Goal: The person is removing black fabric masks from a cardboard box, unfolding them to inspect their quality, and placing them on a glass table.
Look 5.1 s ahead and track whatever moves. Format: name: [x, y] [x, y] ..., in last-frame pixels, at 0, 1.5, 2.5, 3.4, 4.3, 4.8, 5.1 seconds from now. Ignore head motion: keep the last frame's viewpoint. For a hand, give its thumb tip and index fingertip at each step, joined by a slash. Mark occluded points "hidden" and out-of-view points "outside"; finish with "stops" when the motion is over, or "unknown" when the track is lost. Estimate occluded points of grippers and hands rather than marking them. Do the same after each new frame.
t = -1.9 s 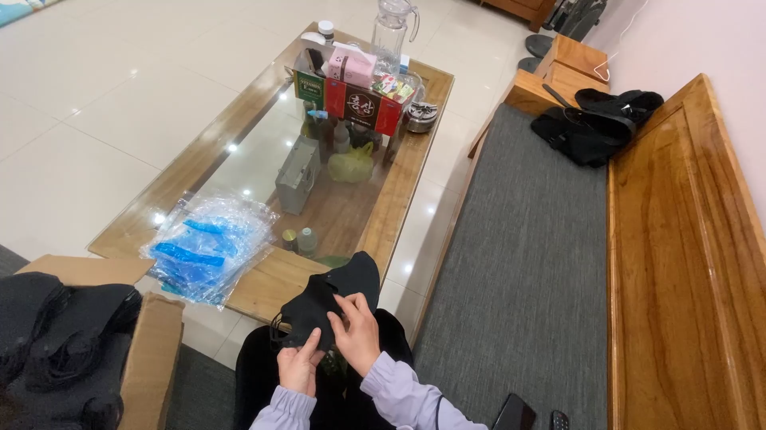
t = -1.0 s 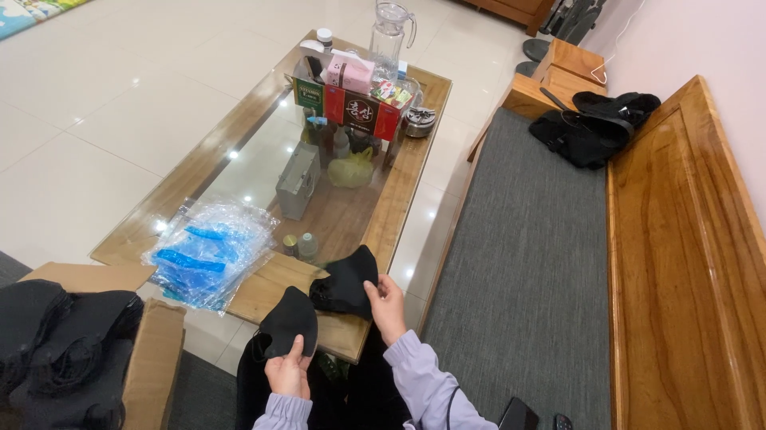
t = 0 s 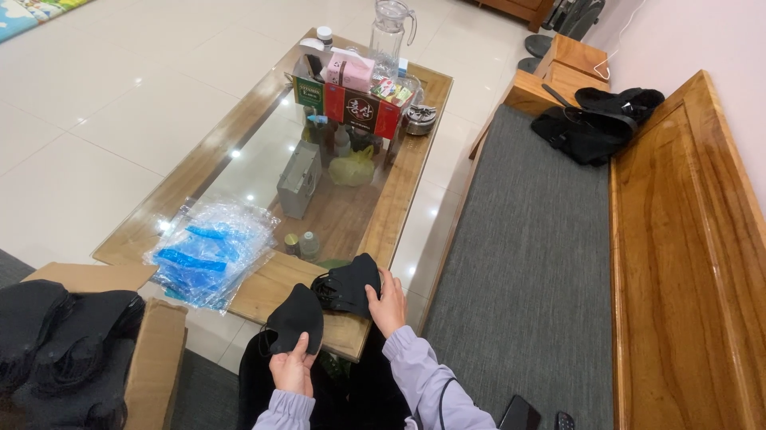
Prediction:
stack of black masks: [343, 296] [343, 296] [349, 281] [332, 311] [330, 311] [338, 308] [340, 310]
black fabric mask: [296, 319] [347, 277] [352, 280] hidden hidden hidden hidden
left hand: [306, 334]/[307, 331] [309, 335]/[300, 323] [310, 334]/[305, 323] [326, 328]/[336, 294] [325, 338]/[335, 297] stops
right hand: [369, 285]/[378, 267] [359, 281]/[371, 288] [362, 283]/[377, 273] [342, 326]/[339, 305] [348, 322]/[343, 299] [351, 317]/[346, 305] [348, 313]/[349, 309]

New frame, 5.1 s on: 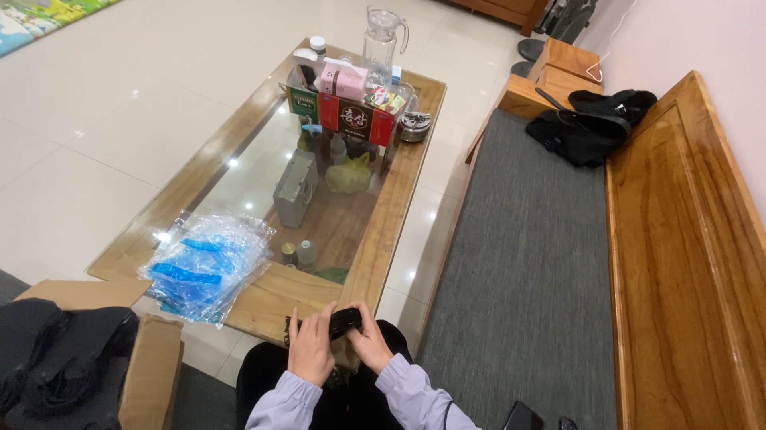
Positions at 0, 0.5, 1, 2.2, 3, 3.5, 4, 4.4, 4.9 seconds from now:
stack of black masks: [330, 322] [323, 317] [313, 336] [334, 311] [355, 301] [334, 316] [338, 322] [329, 317] [310, 360]
clear plastic bag with blue print: hidden hidden hidden [210, 266] [283, 309] [279, 308] [303, 299] [314, 312] [305, 361]
left hand: [316, 347]/[334, 304] [321, 327]/[277, 308] [303, 325]/[313, 311] [216, 300]/[219, 294] [306, 321]/[300, 307] [307, 314]/[304, 314] [317, 328]/[319, 325] [335, 341]/[337, 334] [296, 347]/[307, 327]
right hand: [344, 321]/[345, 317] [339, 327]/[338, 305] [324, 344]/[320, 329] [338, 314]/[338, 307] [357, 306]/[362, 292] [335, 317]/[344, 304] [339, 323]/[347, 302] [345, 320]/[339, 307] [318, 340]/[308, 325]

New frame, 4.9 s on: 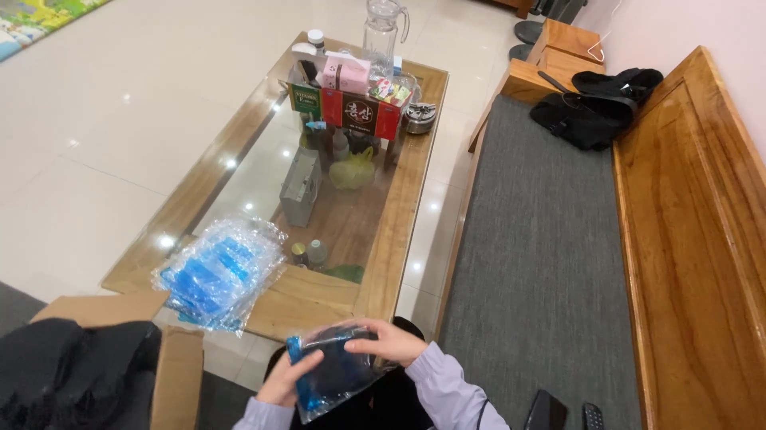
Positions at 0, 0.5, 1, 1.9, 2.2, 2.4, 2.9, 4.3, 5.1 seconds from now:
stack of black masks: [339, 364] [319, 343] [346, 343] [418, 301] [482, 313] [490, 320] [499, 332] stops
clear plastic bag with blue print: [335, 367] [318, 345] [342, 344] [419, 300] [488, 313] [496, 321] [502, 331] stops
stack of black masks: hidden hidden hidden hidden [53, 352] [53, 352] [53, 352] [30, 345] outside
left hand: [323, 352]/[331, 330] [306, 337]/[322, 323] [324, 345]/[326, 320] [327, 372]/[328, 366] [335, 375]/[337, 369] [328, 372]/[331, 366] [325, 376]/[326, 369] [17, 360]/outside outside
right hand: [346, 344]/[333, 329] [328, 324]/[320, 306] [354, 336]/[362, 315] [427, 291]/[440, 275] [487, 308]/[505, 307] [495, 315]/[516, 320] [516, 329]/[553, 341] [395, 366]/[388, 364] [396, 365]/[390, 362]

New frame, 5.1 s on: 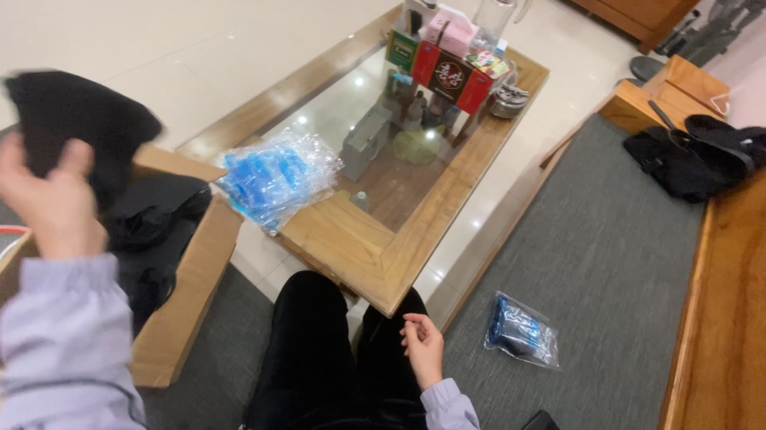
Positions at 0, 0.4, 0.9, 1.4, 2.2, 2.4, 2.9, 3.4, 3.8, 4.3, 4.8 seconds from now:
stack of black masks: [81, 129] [376, 276] [374, 281] [367, 284] [362, 260] [359, 256] [355, 258] [350, 257] [325, 255] [337, 258] [337, 258]
black fabric mask: hidden hidden hidden hidden hidden hidden hidden [368, 247] [402, 247] stops
left hand: [89, 148]/[40, 124] [369, 282]/[370, 266] [372, 292]/[383, 260] [368, 293]/[378, 277] [380, 266]/[367, 247] [371, 265]/[356, 253] [370, 266]/[354, 256] [373, 269]/[352, 254] [345, 263]/[329, 254] [359, 270]/[336, 254] [359, 270]/[338, 253]
right hand: [408, 323]/[402, 319] [393, 290]/[415, 247] [389, 298]/[393, 273] [386, 298]/[389, 283] [382, 266]/[384, 257] [377, 265]/[401, 243] [380, 271]/[378, 262] [383, 264]/[384, 260] [413, 259]/[414, 257] [413, 262]/[425, 250] [412, 260]/[419, 250]

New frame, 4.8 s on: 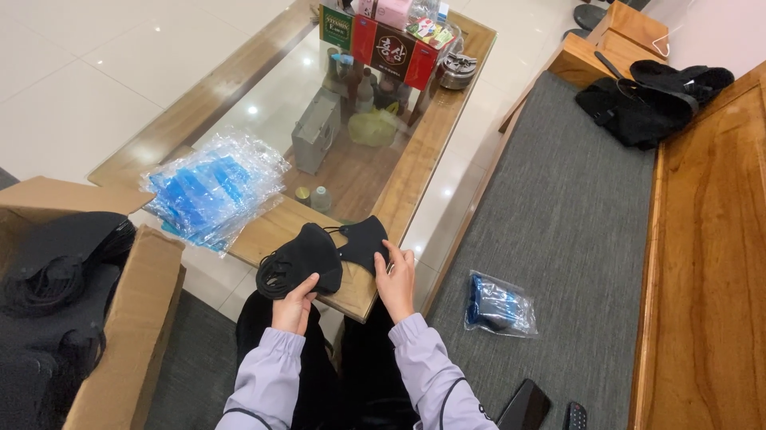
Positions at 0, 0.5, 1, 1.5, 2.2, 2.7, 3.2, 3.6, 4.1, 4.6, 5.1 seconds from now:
black fabric mask: hidden hidden [318, 255] [322, 255] [366, 241] stops
right hand: [378, 255]/[383, 243] [337, 274]/[342, 251] [333, 280]/[333, 276] [341, 270]/[343, 267] [386, 251]/[386, 251] [382, 259]/[387, 245] [379, 259]/[378, 248] [350, 270]/[349, 252] [333, 284]/[337, 261] [332, 280]/[334, 274] [344, 272]/[336, 270]

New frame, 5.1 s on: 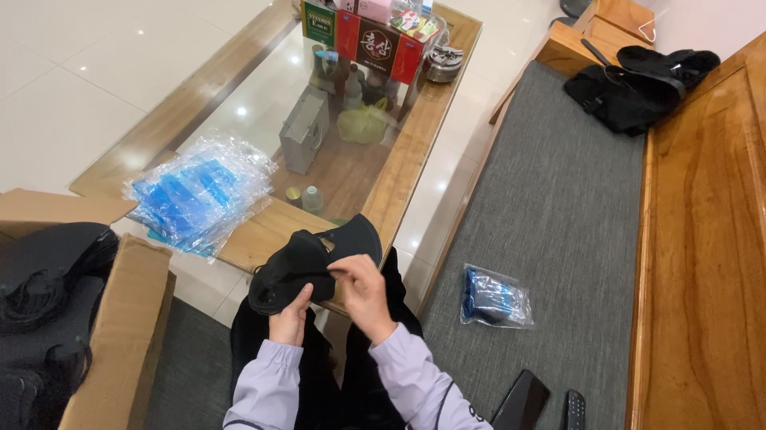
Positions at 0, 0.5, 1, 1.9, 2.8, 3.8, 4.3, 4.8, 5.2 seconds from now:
black fabric mask: [304, 257] [354, 242] [355, 242] [357, 241] [357, 241] [357, 241] hidden hidden hidden
black fabric mask: hidden hidden hidden hidden hidden [315, 260] [347, 236] [356, 244] [355, 244]
left hand: [316, 281]/[295, 266] [305, 288]/[293, 274] [300, 290]/[293, 273] [313, 287]/[296, 267] [322, 279]/[300, 265] [322, 281]/[299, 262] [308, 291]/[297, 277] stops
right hand: [336, 270]/[328, 268] [371, 251]/[370, 241] [369, 254]/[382, 232] [343, 269]/[341, 244] [333, 282]/[333, 257] [337, 281]/[336, 274] [370, 251]/[372, 245] [376, 258]/[381, 244] [374, 259]/[376, 243]

